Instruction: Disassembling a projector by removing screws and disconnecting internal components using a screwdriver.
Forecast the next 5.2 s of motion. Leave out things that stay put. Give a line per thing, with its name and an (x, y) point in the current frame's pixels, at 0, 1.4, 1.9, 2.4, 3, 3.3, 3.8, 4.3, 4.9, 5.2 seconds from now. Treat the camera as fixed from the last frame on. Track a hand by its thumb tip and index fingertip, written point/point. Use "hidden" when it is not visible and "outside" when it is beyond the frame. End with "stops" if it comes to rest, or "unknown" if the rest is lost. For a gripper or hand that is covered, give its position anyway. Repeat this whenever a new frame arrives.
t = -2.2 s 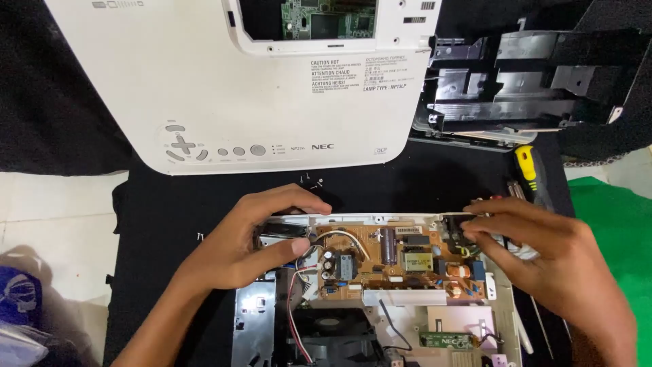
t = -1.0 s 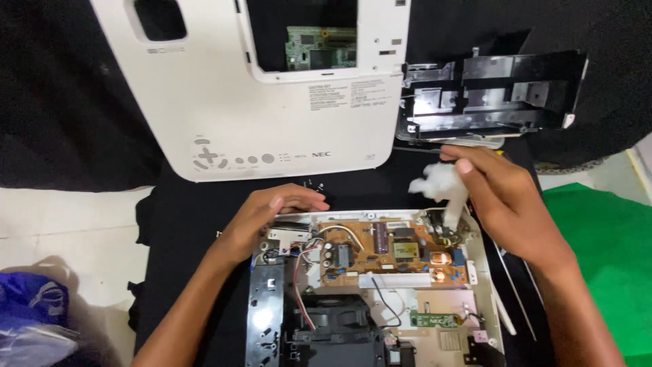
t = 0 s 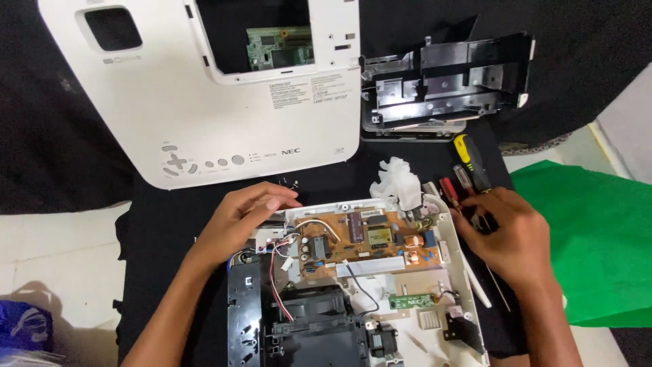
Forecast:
red-handled screwdriver: (471, 236) (565, 179) (547, 183) (569, 193) (545, 187) (548, 187) (536, 184) (536, 184) (552, 186) (552, 187)
left hand: (278, 201)/(298, 199) (255, 191)/(269, 195) (250, 191)/(263, 196) (265, 193)/(269, 189) (418, 219)/(431, 204) (422, 217)/(429, 210) (416, 220)/(418, 209) (418, 218)/(420, 213) (429, 228)/(405, 228) (415, 224)/(403, 229)
right hand: (456, 212)/(464, 203) (596, 177)/(587, 167) (570, 177)/(559, 179) (606, 191)/(598, 186) (578, 179)/(567, 175) (586, 179)/(573, 176) (570, 169)/(556, 173) (571, 168)/(558, 174) (595, 178)/(591, 174) (594, 177)/(584, 179)

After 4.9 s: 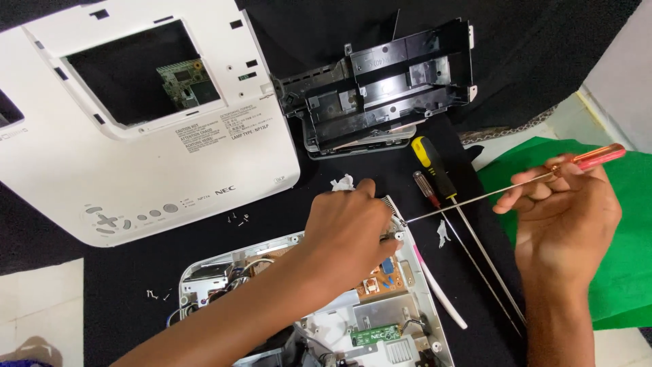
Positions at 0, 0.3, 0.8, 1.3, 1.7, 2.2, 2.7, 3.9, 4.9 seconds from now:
red-handled screwdriver: (517, 185) (517, 185) (515, 186) (507, 187) (489, 186) stops
black power socket with wires: hidden hidden (378, 236) hidden hidden hidden (371, 220) (366, 215) (363, 217)
left hand: (395, 243)/(367, 247) (380, 240)/(362, 251) (386, 239)/(388, 230) (369, 233)/(375, 228) (372, 233)/(382, 223) (373, 231)/(376, 226) (382, 224)/(383, 221) (382, 228)/(383, 216) (381, 225)/(376, 212)
right hand: (563, 171)/(558, 167) (562, 171)/(551, 173) (562, 170)/(549, 172) (549, 170)/(534, 173) (524, 169)/(510, 172) (526, 167)/(513, 171) (524, 170)/(514, 170) (521, 170)/(514, 170) (523, 178)/(515, 174)

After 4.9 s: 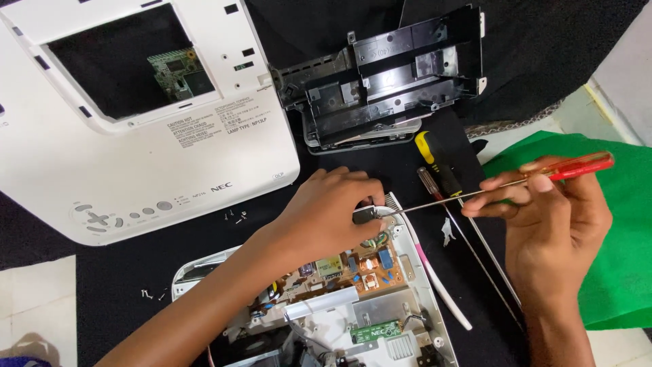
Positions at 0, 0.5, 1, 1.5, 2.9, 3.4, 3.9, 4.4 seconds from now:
red-handled screwdriver: (501, 187) (508, 186) (519, 185) (540, 187) (435, 230) stops
left hand: (382, 223)/(378, 209) (376, 232)/(379, 205) (389, 227)/(392, 213) (377, 218)/(384, 215) (392, 215)/(393, 203) (390, 223)/(385, 200) (388, 213)/(381, 207) (366, 248)/(387, 233)
right hand: (533, 176)/(524, 172) (542, 176)/(530, 172) (558, 179)/(544, 171) (579, 175)/(569, 171) (403, 222)/(395, 219) (407, 213)/(408, 218) (398, 220)/(396, 223) (406, 216)/(405, 217)

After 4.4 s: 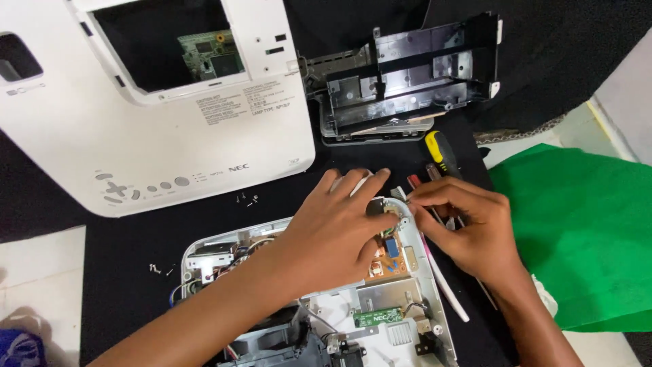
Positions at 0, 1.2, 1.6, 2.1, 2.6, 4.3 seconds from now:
yellow and black screwdriver: (467, 205) (467, 205) (467, 205) (467, 205) (467, 205) (594, 115)
left hand: (371, 236)/(392, 224) (366, 245)/(392, 215) (368, 248)/(384, 218) (366, 247)/(380, 220) (361, 245)/(375, 224) (365, 217)/(384, 175)
right hand: (412, 208)/(411, 208) (397, 212)/(390, 205) (395, 211)/(387, 207) (396, 214)/(394, 208) (393, 215)/(392, 208) (649, 67)/(599, 111)

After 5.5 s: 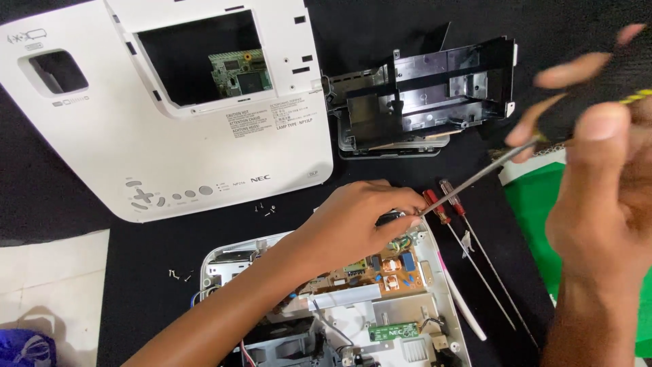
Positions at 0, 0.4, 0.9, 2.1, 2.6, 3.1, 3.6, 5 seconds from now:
yellow and black screwdriver: (525, 148) (466, 107) (482, 112) (456, 125) (482, 115) (483, 107) (482, 102) (501, 137)
left hand: (415, 220)/(427, 215) (405, 215)/(396, 223) (416, 220)/(401, 232) (415, 214)/(428, 213) (424, 210)/(444, 209) (426, 205)/(446, 198) (426, 205)/(446, 195) (433, 208)/(456, 194)
right hand: (600, 112)/(585, 56) (451, 114)/outside (430, 60)/outside (468, 66)/outside (470, 65)/outside (490, 40)/outside (462, 63)/outside (496, 120)/outside

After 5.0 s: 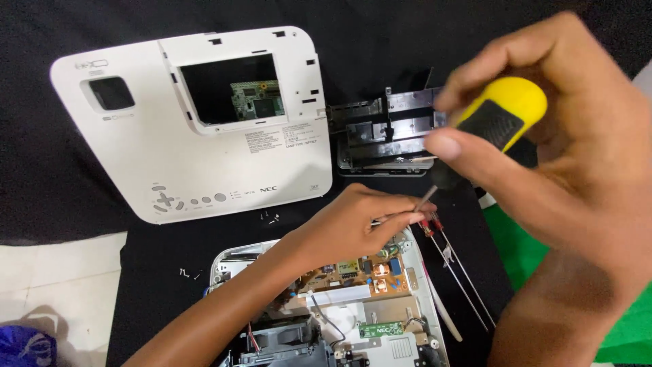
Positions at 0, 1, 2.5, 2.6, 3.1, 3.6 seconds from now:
yellow and black screwdriver: (455, 163) (430, 162) (528, 185) (521, 187) (480, 174) (477, 178)
left hand: (416, 219)/(436, 209) (409, 221)/(416, 218) (255, 236)/(258, 224) (257, 234)/(260, 221) (242, 226)/(263, 227) (271, 213)/(262, 230)
right hand: (453, 151)/(474, 62) (485, 123)/(454, 69) (500, 149)/(497, 60) (494, 140)/(490, 62) (469, 74)/(443, 85) (465, 70)/(441, 86)

